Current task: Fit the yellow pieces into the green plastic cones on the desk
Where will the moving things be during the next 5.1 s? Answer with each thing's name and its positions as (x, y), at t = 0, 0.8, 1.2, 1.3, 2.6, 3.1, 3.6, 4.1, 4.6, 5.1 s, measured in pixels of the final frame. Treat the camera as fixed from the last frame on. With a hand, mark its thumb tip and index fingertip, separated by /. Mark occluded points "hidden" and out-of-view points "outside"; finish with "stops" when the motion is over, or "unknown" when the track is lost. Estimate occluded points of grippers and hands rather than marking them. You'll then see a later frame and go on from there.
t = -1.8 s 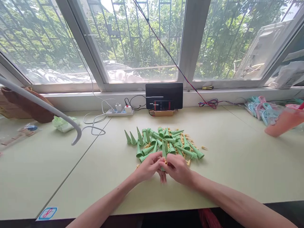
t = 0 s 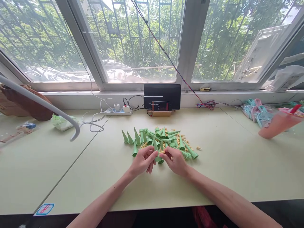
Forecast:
green plastic cone: (155, 146) (154, 151) (150, 153) (151, 153) (153, 158) (155, 162) stops
small yellow plastic piece: (161, 153) (160, 151) hidden hidden (158, 159) (158, 164) stops
left hand: (158, 151)/(152, 158) (157, 155)/(157, 156) (149, 144)/(143, 153) (150, 145)/(143, 153) (155, 155)/(145, 162) (156, 156)/(147, 165) (155, 154)/(146, 164) (153, 151)/(156, 150) stops
right hand: (161, 154)/(165, 159) (164, 150)/(162, 152) (165, 149)/(163, 152) (165, 149)/(163, 153) (162, 161)/(162, 158) (165, 156)/(165, 159) (165, 154)/(166, 158) (173, 144)/(177, 149) (175, 148)/(175, 151) (178, 139)/(177, 142)

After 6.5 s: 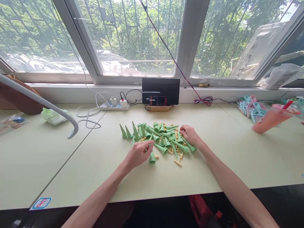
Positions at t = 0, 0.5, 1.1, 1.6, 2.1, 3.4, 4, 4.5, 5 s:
right hand: (181, 131)/(181, 133) (179, 128)/(176, 127) (170, 136)/(167, 136) (164, 118)/(163, 120) (152, 118)/(152, 120) (172, 119)/(171, 121) (195, 136)/(195, 138) (181, 122)/(180, 124) (170, 122)/(169, 124)

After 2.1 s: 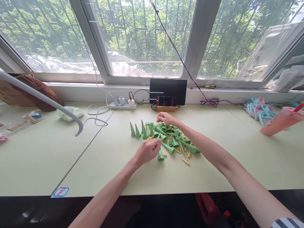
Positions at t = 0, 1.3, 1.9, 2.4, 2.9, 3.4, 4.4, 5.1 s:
left hand: (159, 144)/(162, 144) (160, 143)/(163, 144) (159, 143)/(162, 144) (159, 143)/(162, 144) (159, 143)/(162, 144) (159, 143)/(162, 144) (161, 147)/(162, 150) (163, 149)/(165, 149)
right hand: (158, 118)/(158, 119) (177, 119)/(177, 121) (201, 136)/(200, 138) (187, 122)/(186, 124) (175, 122)/(175, 124) (178, 124)/(178, 125) (178, 141)/(178, 142) (168, 147)/(168, 148)

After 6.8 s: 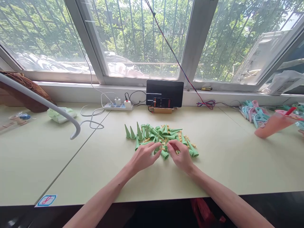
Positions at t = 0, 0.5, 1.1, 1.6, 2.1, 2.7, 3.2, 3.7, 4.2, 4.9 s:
right hand: (169, 145)/(168, 147) (169, 145)/(168, 147) (167, 146)/(166, 148) (165, 148)/(164, 147) (165, 148)/(165, 146) (165, 148)/(165, 147) (166, 147)/(165, 147) (166, 147)/(165, 150) (165, 150)/(165, 152) (165, 149)/(171, 157)

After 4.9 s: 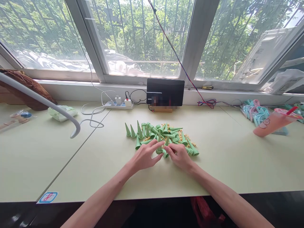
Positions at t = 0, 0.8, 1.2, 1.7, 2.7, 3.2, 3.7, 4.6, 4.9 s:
right hand: (165, 147)/(171, 156) (163, 151)/(173, 158) (164, 150)/(167, 153) (165, 149)/(167, 154) (165, 150)/(164, 146) (165, 151)/(164, 149) stops

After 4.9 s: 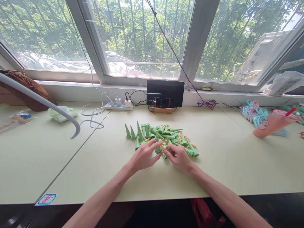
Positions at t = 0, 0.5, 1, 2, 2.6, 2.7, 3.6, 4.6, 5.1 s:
right hand: (164, 151)/(164, 151) (165, 151)/(164, 150) (165, 149)/(169, 157) (165, 151)/(164, 152) (165, 151)/(164, 149) (165, 151)/(164, 150) (165, 151)/(164, 149) (165, 149)/(165, 151) (165, 149)/(166, 154)

